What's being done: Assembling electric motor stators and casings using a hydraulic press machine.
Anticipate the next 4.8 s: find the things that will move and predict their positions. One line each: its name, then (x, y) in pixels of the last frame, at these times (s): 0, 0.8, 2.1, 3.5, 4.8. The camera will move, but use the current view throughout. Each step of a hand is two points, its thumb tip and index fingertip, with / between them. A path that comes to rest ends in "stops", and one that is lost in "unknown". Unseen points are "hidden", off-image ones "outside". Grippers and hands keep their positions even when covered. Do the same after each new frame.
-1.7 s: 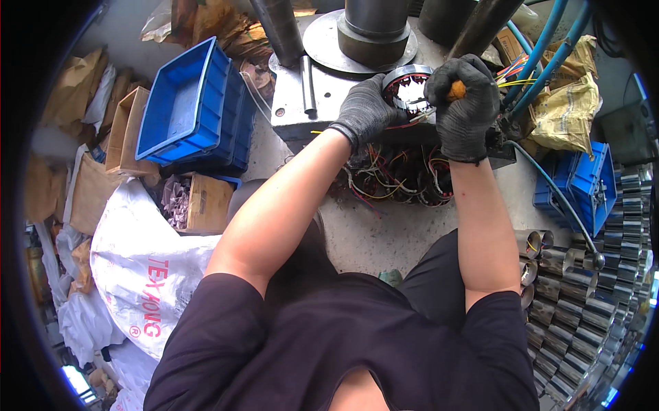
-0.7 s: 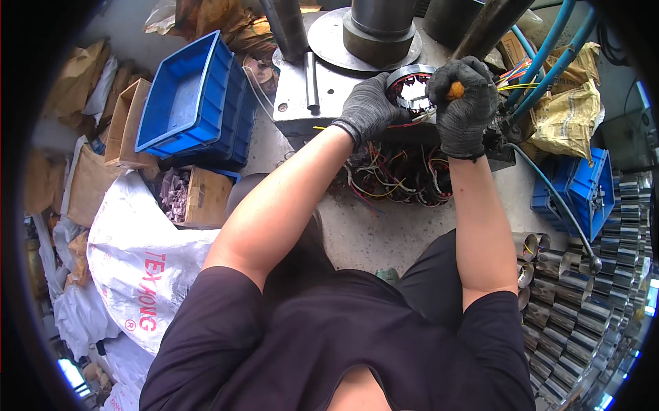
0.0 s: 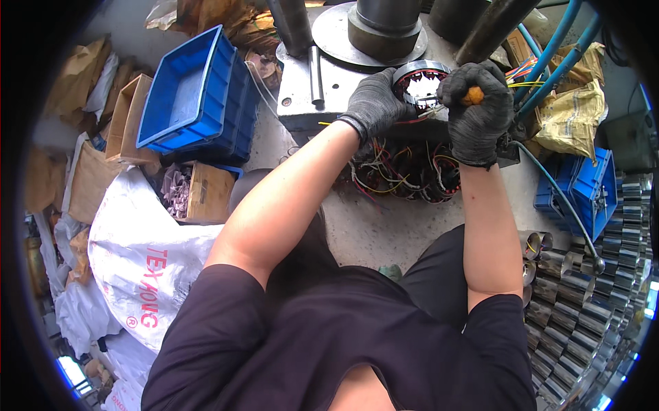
ring-shaped motor stator with coloured wires: (422, 86) (434, 97) (430, 94) stops
left hand: (421, 113)/(403, 80) (408, 98)/(411, 61) (407, 95)/(436, 58) (414, 99)/(426, 57) (417, 100)/(429, 56)
right hand: (478, 71)/(463, 80) (453, 102)/(463, 81) (488, 70)/(475, 76) (483, 67)/(474, 73) (490, 68)/(476, 77)

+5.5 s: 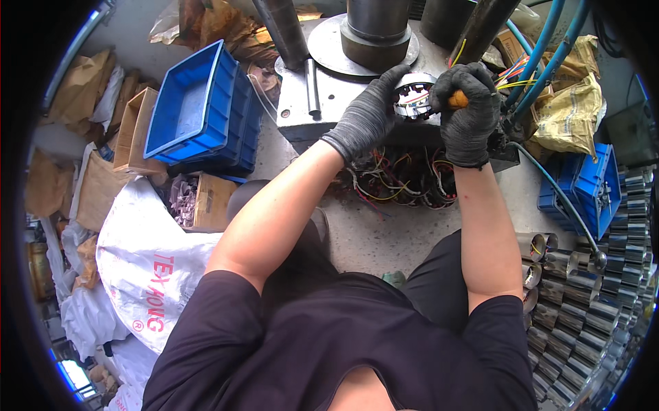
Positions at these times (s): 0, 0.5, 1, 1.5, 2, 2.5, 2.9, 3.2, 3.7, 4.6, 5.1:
ring-shaped motor stator with coloured wires: (416, 97) (418, 98) (418, 95) (408, 93) (405, 96) (415, 93) (414, 93) (414, 94) (410, 94) (414, 77) (412, 77)
orange-handled screwdriver: (456, 100) (452, 101) (442, 103) (462, 102) (427, 99) (444, 100) (453, 94) (460, 95) (450, 93) (483, 105) (440, 78)
left hand: (401, 113)/(408, 68) (399, 109)/(409, 68) (407, 111)/(413, 69) (404, 117)/(390, 67) (402, 112)/(400, 70) (412, 115)/(406, 63) (403, 114)/(403, 63) (403, 113)/(402, 64) (403, 111)/(400, 67) (412, 109)/(374, 44) (423, 120)/(371, 49)
right hand: (471, 75)/(454, 84) (462, 75)/(450, 84) (451, 81)/(440, 88) (474, 76)/(461, 82) (430, 77)/(423, 83) (456, 73)/(442, 82) (464, 65)/(453, 74) (473, 68)/(460, 76) (463, 66)/(450, 75) (513, 87)/(503, 89) (441, 102)/(444, 81)

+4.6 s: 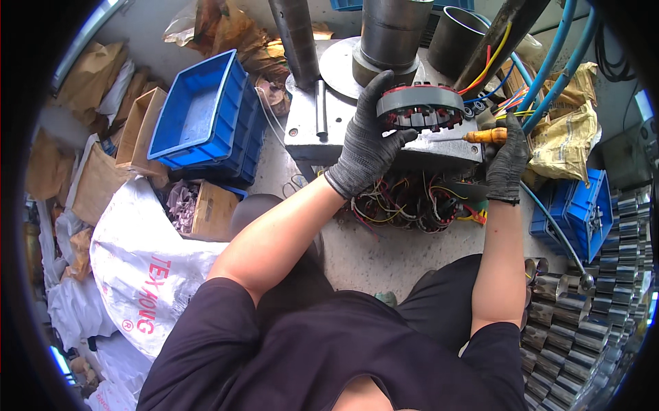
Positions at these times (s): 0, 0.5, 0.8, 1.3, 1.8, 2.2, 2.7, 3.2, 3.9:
ring-shaped motor stator with coloured wires: (420, 108) (420, 109) (417, 108) (446, 139) (411, 232) (401, 160) (402, 120) (397, 125) (411, 121)
orange-handled screwdriver: (482, 136) (443, 108) stops
left hand: (416, 137)/(386, 74) (426, 149)/(383, 79) (419, 148)/(376, 86) (436, 181)/(432, 121) (406, 222)/(445, 197) (388, 158)/(387, 139) (386, 128)/(382, 105) (386, 141)/(382, 100) (398, 145)/(393, 103)
right hand: (512, 119)/(502, 120) (442, 130)/(446, 110) (447, 130)/(446, 116) (439, 147)/(435, 132) (413, 228)/(403, 217) (479, 191)/(475, 183) (452, 231)/(453, 224) (435, 196)/(440, 193) (501, 204)/(493, 197)

